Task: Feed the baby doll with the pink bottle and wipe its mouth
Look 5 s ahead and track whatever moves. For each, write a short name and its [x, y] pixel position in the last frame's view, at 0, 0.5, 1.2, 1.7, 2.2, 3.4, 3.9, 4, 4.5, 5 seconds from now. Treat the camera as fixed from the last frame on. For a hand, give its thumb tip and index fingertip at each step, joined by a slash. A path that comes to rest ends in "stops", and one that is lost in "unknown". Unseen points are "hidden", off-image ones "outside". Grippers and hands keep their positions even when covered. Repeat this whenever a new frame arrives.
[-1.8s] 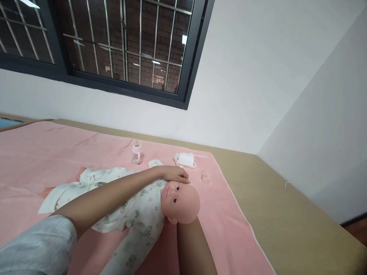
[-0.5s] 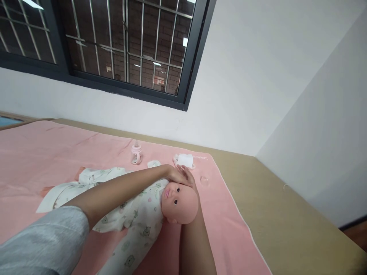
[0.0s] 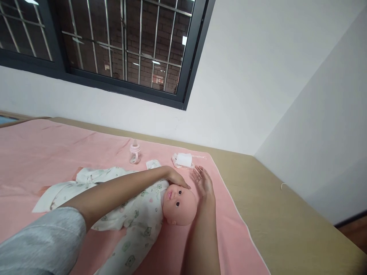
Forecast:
baby doll in white printed pajamas: [135, 205] [128, 203] stops
white tissue: [184, 160] [184, 160] [184, 160] [184, 160] [193, 171] [157, 186] [169, 186] [170, 187] [171, 188] [168, 193]
left hand: [192, 190]/[187, 193] [178, 180]/[180, 178] [151, 176]/[159, 169] [148, 175]/[156, 168] [155, 166]/[164, 154] [157, 174]/[157, 172] [160, 179]/[163, 188] [158, 180]/[165, 189] [158, 182]/[165, 191] [152, 186]/[167, 195]
right hand: [202, 168]/[200, 167] [195, 170]/[196, 166] [187, 172]/[189, 166] [186, 171]/[188, 165] [196, 157]/[195, 159] [160, 171]/[159, 174] [185, 163]/[184, 166] [184, 167]/[184, 170] [184, 173]/[184, 174] [185, 173]/[185, 174]

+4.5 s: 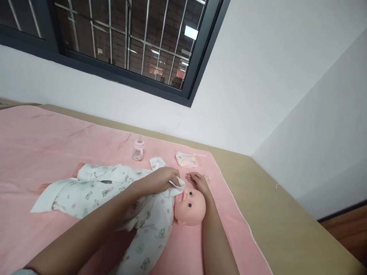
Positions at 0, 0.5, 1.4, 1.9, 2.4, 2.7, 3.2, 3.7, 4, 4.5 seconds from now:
white tissue: [177, 187] [174, 192] [175, 192] [175, 188] [176, 188] [176, 188] [173, 190] [176, 195] [181, 195] [179, 192]
left hand: [168, 183]/[175, 192] [161, 187]/[177, 196] [164, 188]/[177, 197] [166, 184]/[180, 191] [167, 184]/[180, 191] [165, 185]/[180, 191] [165, 186]/[176, 194] [165, 190]/[176, 200] [171, 187]/[183, 196] [165, 187]/[175, 194]

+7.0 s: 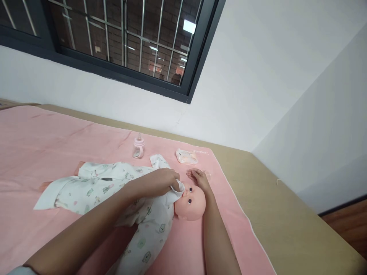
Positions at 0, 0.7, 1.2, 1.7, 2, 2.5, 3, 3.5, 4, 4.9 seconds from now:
white tissue: [177, 191] [178, 187] [179, 191] [173, 186] [166, 179] [145, 178] [162, 162] [176, 141] [176, 148] [186, 152]
left hand: [162, 185]/[166, 192] [165, 182]/[172, 189] [159, 186]/[173, 193] [168, 179]/[172, 188] [163, 173]/[168, 181] [150, 168]/[158, 166] [117, 154]/[123, 145] [115, 153]/[119, 144] [117, 154]/[121, 145] [129, 155]/[133, 143]
right hand: [192, 170]/[190, 170] [192, 170]/[190, 170] [192, 170]/[190, 170] [198, 163]/[196, 160] [180, 177]/[175, 168] [180, 170]/[181, 167] [194, 159]/[190, 161] [194, 143]/[191, 140] [194, 155]/[192, 151] [204, 172]/[214, 168]

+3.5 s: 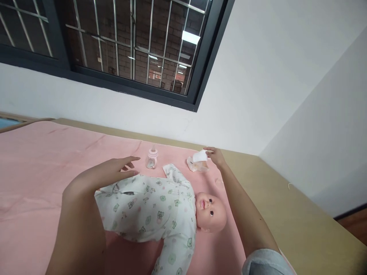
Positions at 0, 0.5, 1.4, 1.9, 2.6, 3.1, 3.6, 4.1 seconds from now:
pink baby bottle: [152, 158] [152, 158] [152, 158] [152, 158] [157, 157] [189, 184] [183, 186] [187, 192]
clear bottle cap: [218, 182] [218, 182] [219, 183] [219, 182] [220, 178] [217, 169] [199, 175] [204, 183]
left hand: [140, 169]/[139, 159] [141, 171]/[141, 160] [154, 172]/[153, 157] [152, 159]/[145, 142] [160, 158]/[157, 149] [190, 196]/[194, 164] [187, 197]/[191, 161] [197, 207]/[199, 169]
right hand: [206, 152]/[203, 149] [207, 163]/[204, 160] [218, 181]/[226, 176] [218, 184]/[225, 176] [219, 177]/[225, 171] [220, 180]/[225, 161] [202, 196]/[205, 168] [189, 210]/[214, 175]

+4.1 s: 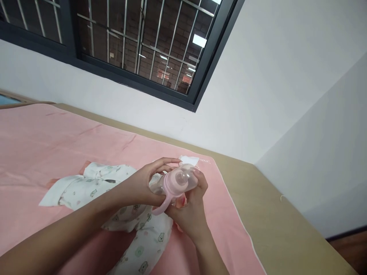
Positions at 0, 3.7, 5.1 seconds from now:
pink baby bottle: [168, 186] [212, 187] [212, 187]
clear bottle cap: [186, 178] [219, 178] [219, 178]
left hand: [170, 198]/[180, 161] [120, 264]/outside [127, 250]/[108, 267]
right hand: [162, 201]/[192, 168] [221, 204]/[228, 200] [222, 205]/[225, 200]

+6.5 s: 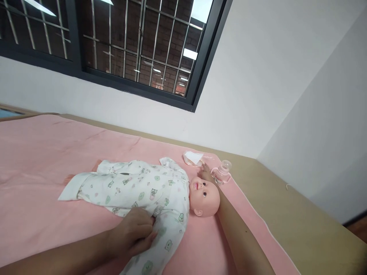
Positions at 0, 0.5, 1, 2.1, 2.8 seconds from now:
pink baby bottle: [222, 173] [222, 173] [222, 173] [223, 176] [194, 173]
clear bottle cap: [226, 166] [226, 166] [226, 166] [232, 169] [205, 153]
left hand: [153, 232]/[138, 241] [154, 232]/[140, 242] [154, 231]/[140, 243] [156, 230]/[145, 243] [201, 181]/[198, 154]

